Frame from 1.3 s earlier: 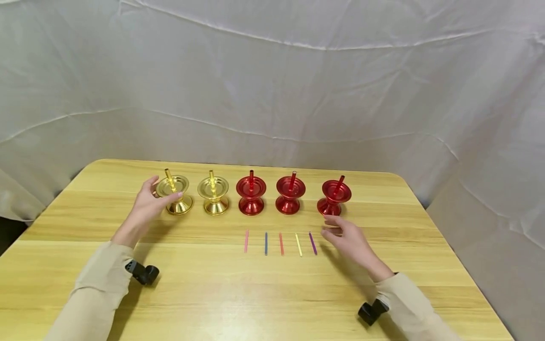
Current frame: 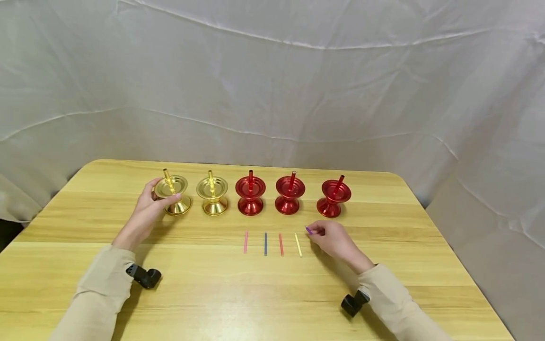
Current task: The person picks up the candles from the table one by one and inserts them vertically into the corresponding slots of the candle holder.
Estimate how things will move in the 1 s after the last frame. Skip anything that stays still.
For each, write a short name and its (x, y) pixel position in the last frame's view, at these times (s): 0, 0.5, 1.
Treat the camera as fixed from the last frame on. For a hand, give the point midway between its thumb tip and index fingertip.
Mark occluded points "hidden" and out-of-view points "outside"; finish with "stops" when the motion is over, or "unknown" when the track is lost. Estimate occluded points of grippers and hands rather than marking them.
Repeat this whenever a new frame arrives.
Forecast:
purple candle: (310, 232) (295, 213) (260, 174)
right hand: (311, 233) (295, 209) (260, 173)

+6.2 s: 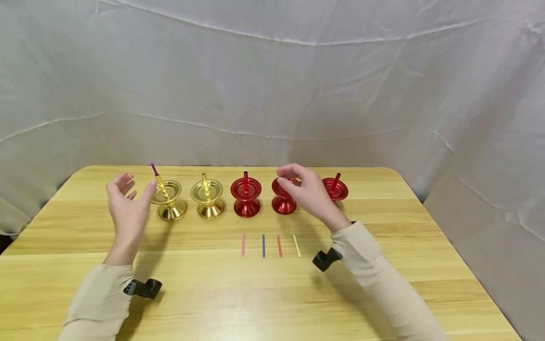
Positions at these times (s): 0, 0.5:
left hand: (143, 177) (190, 186)
right hand: (279, 177) (287, 206)

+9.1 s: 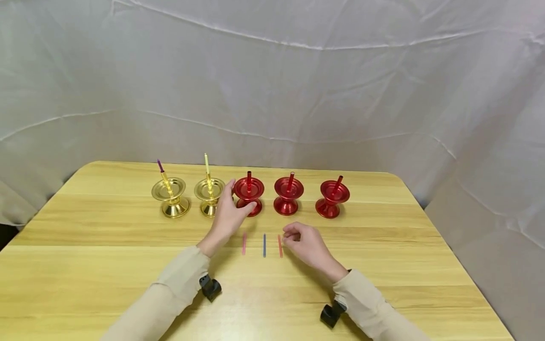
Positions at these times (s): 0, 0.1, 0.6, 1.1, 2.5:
red candle: (280, 246) (280, 246) (280, 244) (279, 240) (253, 163)
right hand: (284, 237) (284, 238) (279, 246) (281, 241) (252, 161)

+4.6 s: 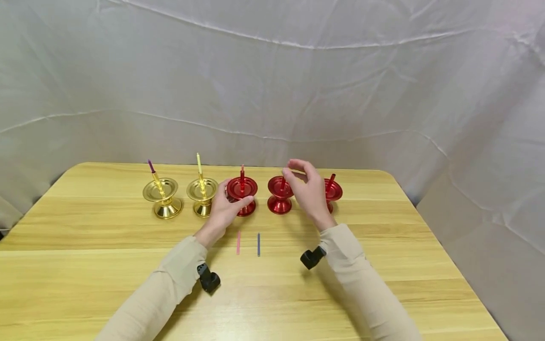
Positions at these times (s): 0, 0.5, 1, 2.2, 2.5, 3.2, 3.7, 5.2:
pink candle: (238, 242) (238, 242) (238, 242) (238, 242) (238, 242) (241, 227) (252, 195) (285, 162)
left hand: (243, 188) (242, 188) (244, 188) (242, 227) (241, 235) (246, 227) (255, 195) (288, 159)
right hand: (288, 166) (285, 182) (286, 186) stops

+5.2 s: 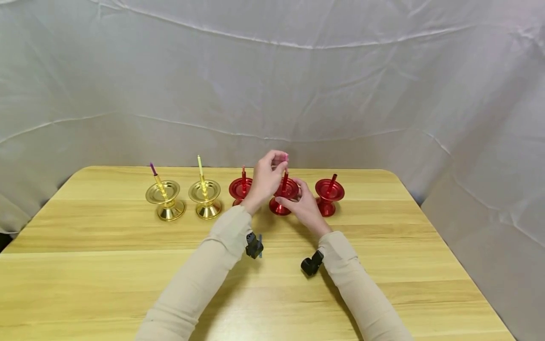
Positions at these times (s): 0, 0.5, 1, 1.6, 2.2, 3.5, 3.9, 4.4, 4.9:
left hand: (289, 159) (290, 158) (292, 159) (294, 159) (293, 161) (277, 194) (265, 219) (260, 239) (262, 244)
right hand: (287, 187) (287, 187) (286, 187) (287, 188) (287, 188) (307, 199) (343, 183) (337, 189) (335, 191)

